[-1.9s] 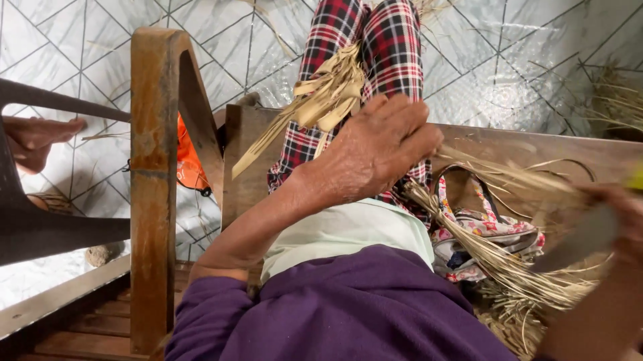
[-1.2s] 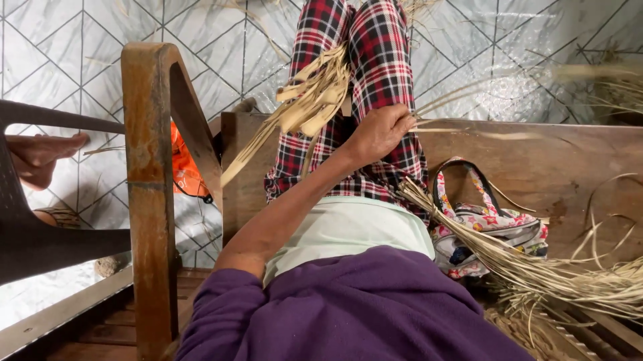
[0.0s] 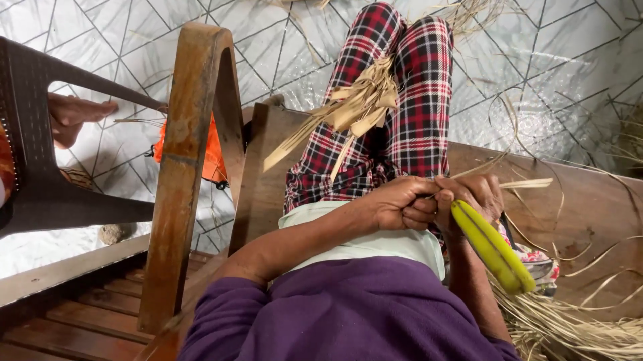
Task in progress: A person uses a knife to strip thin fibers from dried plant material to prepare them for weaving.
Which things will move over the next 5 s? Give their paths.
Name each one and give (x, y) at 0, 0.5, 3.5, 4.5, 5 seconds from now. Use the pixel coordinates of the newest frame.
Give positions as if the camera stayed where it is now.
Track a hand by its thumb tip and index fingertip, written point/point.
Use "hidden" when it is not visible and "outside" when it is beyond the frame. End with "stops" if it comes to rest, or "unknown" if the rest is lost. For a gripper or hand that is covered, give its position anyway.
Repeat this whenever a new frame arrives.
knife with yellow-green handle: (476, 229) (473, 230) (619, 255) (455, 267) (503, 194)
long split dried leaf strips: (482, 185) (480, 187) (423, 158) (446, 191) (426, 176)
left hand: (444, 188)/(437, 194) (442, 190)/(434, 197) (383, 164)/(379, 186) (417, 194)/(413, 206) (410, 186)/(407, 196)
right hand: (440, 189)/(436, 181) (440, 190)/(442, 186) outside/(620, 249) (411, 213)/(407, 186) (440, 164)/(448, 174)

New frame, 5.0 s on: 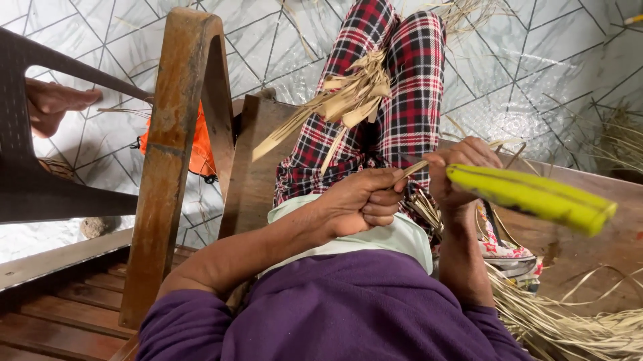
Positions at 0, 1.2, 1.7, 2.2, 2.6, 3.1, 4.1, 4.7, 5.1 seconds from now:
knife with yellow-green handle: (492, 187) (579, 166) (553, 169) (520, 173) (485, 177) (470, 185) (454, 186) (489, 139) (525, 113)
long split dried leaf strips: (417, 167) (415, 180) (391, 194) (423, 165) (429, 193) (426, 190) (418, 187) (405, 181) (416, 164)
left hand: (401, 177)/(398, 187) (263, 200)/(259, 211) (224, 182)/(237, 179) (375, 178)/(371, 183) (420, 199)/(418, 198) (422, 193)/(412, 198) (418, 193)/(406, 197) (381, 197)/(365, 207) (344, 198)/(322, 208)
right hand: (431, 155)/(438, 166) (624, 137)/(616, 156) unknown

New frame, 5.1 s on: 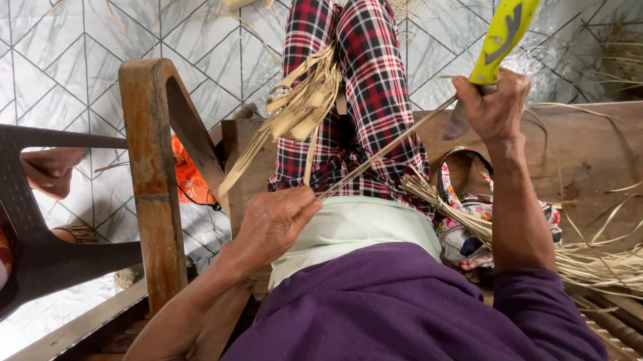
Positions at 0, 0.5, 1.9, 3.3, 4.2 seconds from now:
knife with yellow-green handle: (489, 65) (536, 62) (400, 149) hidden (506, 253)
long split dried leaf strips: (387, 148) (375, 144) (301, 188) (384, 159) (382, 138)
left hand: (319, 203)/(300, 218) (233, 215)/(225, 227) (391, 184)/(377, 192) (354, 175)/(352, 200) (370, 146)/(379, 168)
right hand: (453, 78)/(480, 104) (509, 66)/(534, 89) (379, 166)/(401, 176) (613, 141)/(595, 125) (469, 237)/(442, 204)

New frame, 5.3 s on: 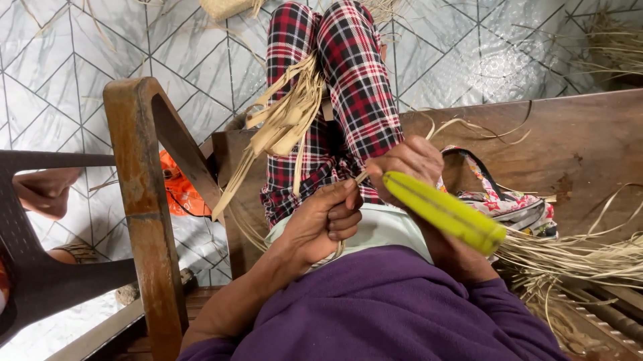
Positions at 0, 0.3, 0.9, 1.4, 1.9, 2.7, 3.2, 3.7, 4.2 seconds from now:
knife with yellow-green handle: (422, 201) (468, 149) (531, 75) (542, 71) (505, 86) (437, 145) (424, 137) (538, 78) (563, 169)
long split dried leaf strips: (362, 178) (362, 177) (340, 157) (309, 141) (345, 101) (395, 135) (380, 121) (377, 188) (344, 149)
left hand: (354, 182)/(350, 206) (331, 198)/(325, 223) (238, 203)/(234, 226) (139, 198)/(150, 234) (367, 151)/(393, 167) (403, 187)/(392, 185) (390, 185)/(387, 196) (335, 208)/(330, 230) (345, 155)/(348, 179)
right hand: (372, 163)/(380, 164) (417, 127)/(430, 142) (493, 76)/(526, 84) (507, 80)/(532, 90) (461, 104)/(478, 135) (400, 169)/(412, 175) (404, 156)/(421, 164) (505, 93)/(521, 109) (562, 141)/(530, 156)

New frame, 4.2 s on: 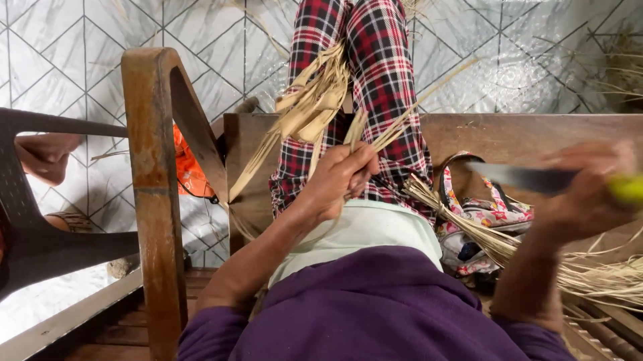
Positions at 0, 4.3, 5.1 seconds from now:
knife with yellow-green handle: (593, 186) hidden (492, 110)
long split dried leaf strips: (372, 143) (387, 93) (428, 99)
left hand: (372, 150)/(372, 174) (394, 104)/(403, 102) (447, 111)/(438, 117)
right hand: (597, 157)/(559, 170) (580, 213)/(621, 166) (448, 139)/(466, 124)

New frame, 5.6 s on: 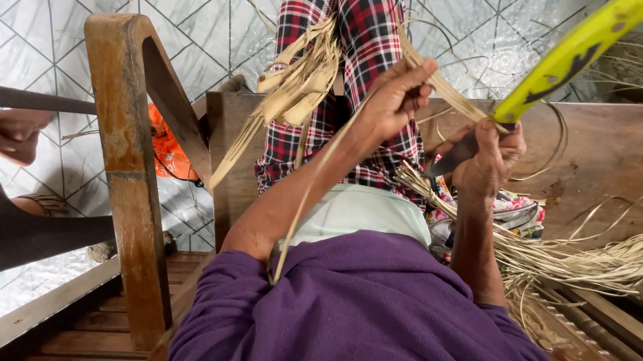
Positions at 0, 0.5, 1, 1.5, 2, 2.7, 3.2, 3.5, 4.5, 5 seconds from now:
knife with yellow-green handle: (522, 100) (566, 110) (537, 100) (505, 68) (489, 72) (526, 62) (539, 73) (566, 58) (498, 38) (460, 28)
long split dried leaf strips: (437, 80) (502, 55) (461, 60) (445, 37) (442, 53) (441, 67) (442, 71) (446, 67) (448, 69) (444, 78)
left hand: (432, 69)/(430, 71) outside (482, 82)/(488, 73) (452, 43)/(459, 35) (452, 58)/(456, 53) (451, 72)/(457, 69) (453, 74)/(458, 68) (440, 56)/(446, 54) (448, 28)/(453, 39) (436, 22)/(438, 43)
right hand: (483, 117)/(485, 121) (537, 118)/(531, 124) (501, 112)/(495, 115) (485, 126)/(477, 110) (466, 120)/(466, 114) (458, 117)/(464, 118) (491, 105)/(487, 111) (497, 92)/(498, 91) (481, 78)/(461, 98) (476, 60)/(446, 85)

